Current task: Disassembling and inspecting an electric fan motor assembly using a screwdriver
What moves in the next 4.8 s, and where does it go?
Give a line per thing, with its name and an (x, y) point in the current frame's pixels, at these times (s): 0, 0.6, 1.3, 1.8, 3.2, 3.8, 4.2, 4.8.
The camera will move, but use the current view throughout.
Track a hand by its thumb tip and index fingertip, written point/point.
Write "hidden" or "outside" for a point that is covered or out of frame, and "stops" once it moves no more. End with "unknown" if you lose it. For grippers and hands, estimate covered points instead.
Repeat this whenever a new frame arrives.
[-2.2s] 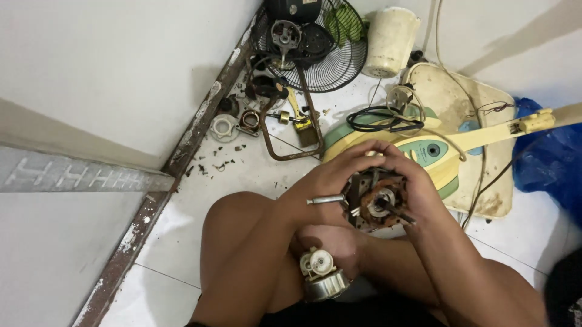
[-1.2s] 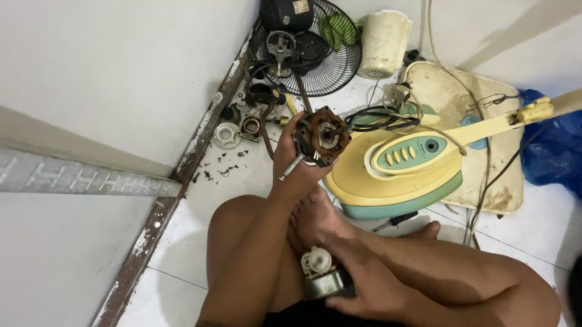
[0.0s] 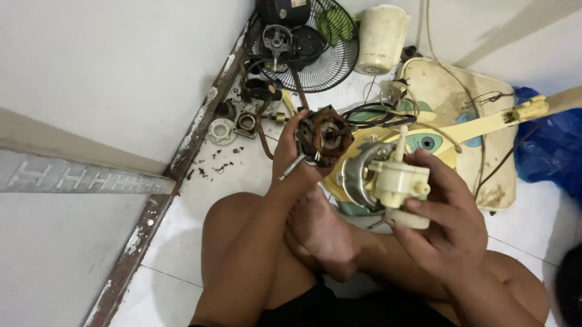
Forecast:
fan motor body with brown stator and shaft: (324, 137) (328, 144) (324, 144) (326, 147) (337, 147) (338, 151) (339, 153) (337, 157)
metal motor end cap with cream gearbox: (386, 182) (375, 148) (362, 148) (364, 157) (437, 140) (399, 129) (391, 130) (378, 143)
left hand: (338, 156)/(306, 111) (341, 165)/(314, 117) (341, 167)/(315, 119) (345, 169)/(318, 126) (348, 171)/(323, 120) (343, 174)/(329, 123) (343, 176)/(329, 125) (337, 178)/(330, 125)
right hand: (396, 223)/(410, 204) (376, 182)/(396, 169) (363, 178)/(388, 136) (359, 188)/(395, 151) (448, 168)/(480, 131) (425, 139)/(426, 108) (419, 137)/(411, 119) (403, 171)/(412, 124)

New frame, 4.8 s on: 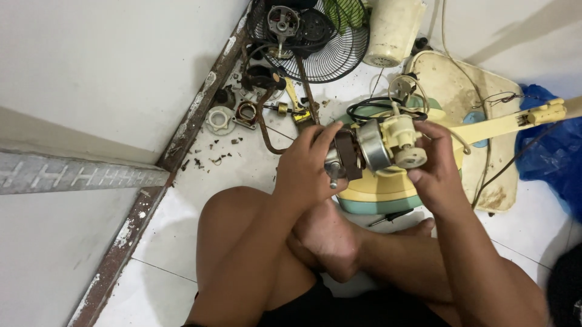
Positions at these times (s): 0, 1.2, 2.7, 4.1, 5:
fan motor body with brown stator and shaft: (345, 155) (350, 175) (310, 148) (298, 147) (259, 157)
metal motor end cap with cream gearbox: (389, 143) (386, 198) (347, 147) (353, 146) (292, 139)
left hand: (343, 178)/(339, 122) (351, 207)/(357, 151) (338, 174)/(292, 112) (331, 176)/(287, 110) (272, 138)/(237, 120)
right hand: (413, 174)/(425, 124) (386, 223)/(421, 176) (334, 186)/(336, 175) (231, 140)/(231, 136) (239, 138)/(237, 131)

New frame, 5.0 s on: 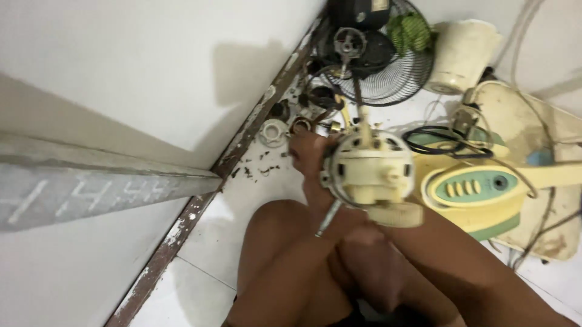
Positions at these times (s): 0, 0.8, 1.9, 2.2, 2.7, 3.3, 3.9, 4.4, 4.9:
fan motor body with brown stator and shaft: (333, 186) (346, 169) (350, 165) stops
metal motor end cap with cream gearbox: (369, 173) (362, 139) (364, 127) stops
long metal screw: hidden hidden (419, 253) (420, 255) (423, 247) (400, 241) (400, 239) (407, 259) (412, 259)
left hand: (350, 170)/(311, 147) (381, 167)/(323, 129) (382, 162)/(321, 117) (382, 162)/(320, 115) (381, 163)/(322, 118) (381, 162)/(320, 116) (380, 163)/(321, 119) stops
right hand: (291, 153)/(288, 145) (411, 245)/(403, 242) (426, 235)/(403, 246) (427, 240)/(408, 248) (430, 235)/(410, 242) (406, 248)/(398, 245) (407, 245)/(404, 230) (408, 269)/(395, 253) (418, 254)/(400, 256)

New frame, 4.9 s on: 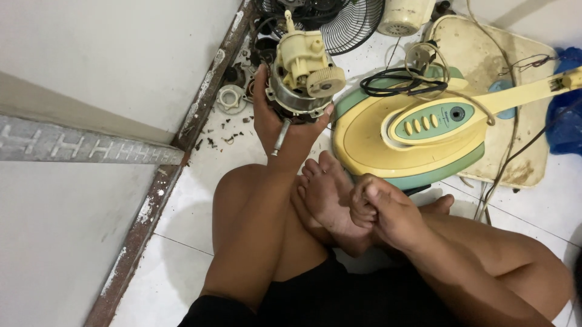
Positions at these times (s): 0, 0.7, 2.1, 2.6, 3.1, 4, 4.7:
fan motor body with brown stator and shaft: (296, 113) (297, 112) (275, 111) (309, 125) (317, 111) (328, 123) (322, 102)
metal motor end cap with cream gearbox: (304, 68) (304, 67) (278, 63) (323, 87) (323, 73) (333, 83) (317, 53)
long metal screw: (365, 197) (371, 196) hidden (391, 148) (358, 135) (362, 74) (343, 37)
left hand: (331, 107)/(259, 66) (329, 106)/(260, 65) (312, 104)/(242, 69) (346, 119)/(278, 77) (347, 121)/(292, 77) (354, 137)/(310, 82) (337, 126)/(296, 79)
right hand: (370, 192)/(355, 197) (385, 178)/(358, 190) (303, 202)/(302, 193) (404, 151)/(394, 139) (363, 144)/(364, 142) (368, 80)/(373, 81) (353, 31)/(357, 30)

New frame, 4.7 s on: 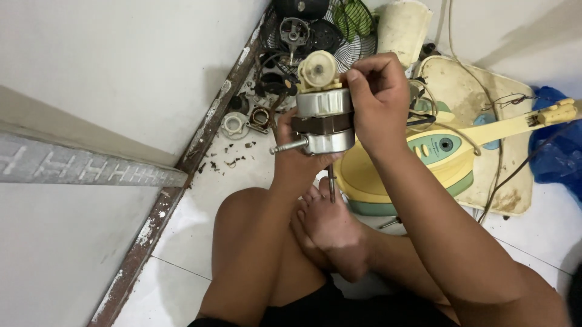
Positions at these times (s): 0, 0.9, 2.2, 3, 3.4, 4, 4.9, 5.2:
fan motor body with brown stator and shaft: (325, 131) (307, 126) (312, 133) (340, 189) (344, 205) (350, 201) (323, 140) (294, 120)
metal motor end cap with cream gearbox: (321, 88) (297, 98) (301, 94) (334, 159) (339, 178) (343, 172) (314, 107) (279, 92)
long metal screw: (345, 76) (334, 108) (335, 130) (376, 172) hidden hidden (349, 124) hidden
left hand: (339, 153)/(300, 110) (321, 130)/(276, 118) (334, 142)/(274, 103) (350, 174)/(334, 193) (347, 195)/(342, 220) (345, 207)/(343, 217) (353, 156)/(294, 116) (321, 129)/(262, 102)
right hand: (353, 72)/(357, 71) (341, 119)/(341, 110) (333, 131)/(337, 122) (377, 177)/(377, 177) (385, 189)/(388, 185) (383, 190)/(385, 183) (342, 132)/(349, 115) (347, 149)/(351, 140)

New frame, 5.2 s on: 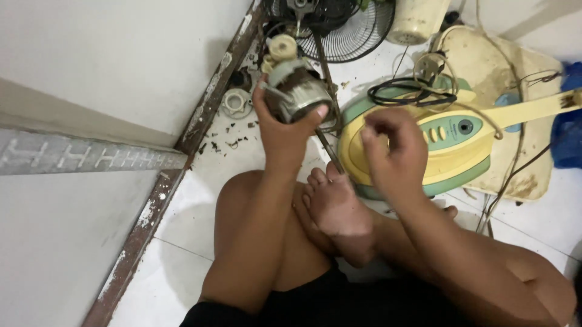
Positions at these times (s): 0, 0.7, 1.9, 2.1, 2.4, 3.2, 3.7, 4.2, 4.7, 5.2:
fan motor body with brown stator and shaft: (301, 96) (306, 95) (333, 126) (341, 139) (343, 142) (342, 141) (342, 141) (345, 142) (342, 142) (348, 139)
metal motor end cap with cream gearbox: (285, 64) (297, 60) (336, 85) (352, 98) (356, 100) (358, 102) (358, 101) (361, 103) (359, 104) (366, 104)
long metal screw: hidden hidden (389, 165) (376, 121) (360, 121) (361, 133) (362, 135) (365, 135) (364, 139) hidden
left hand: (331, 107)/(266, 76) (308, 104)/(274, 71) (325, 129)/(316, 80) (345, 154)/(328, 86) (350, 160)/(332, 91) (350, 158)/(335, 94) (351, 157)/(335, 94) (349, 154)/(341, 96) (349, 155)/(339, 97) (352, 157)/(345, 97)
right hand: (359, 130)/(364, 120) (291, 200)/(295, 203) (392, 169)/(381, 160) (379, 130)/(376, 118) (369, 131)/(361, 121) (368, 139)/(359, 125) (368, 135)/(362, 128) (373, 133)/(365, 128) (367, 150)/(364, 132) (362, 154)/(372, 127)

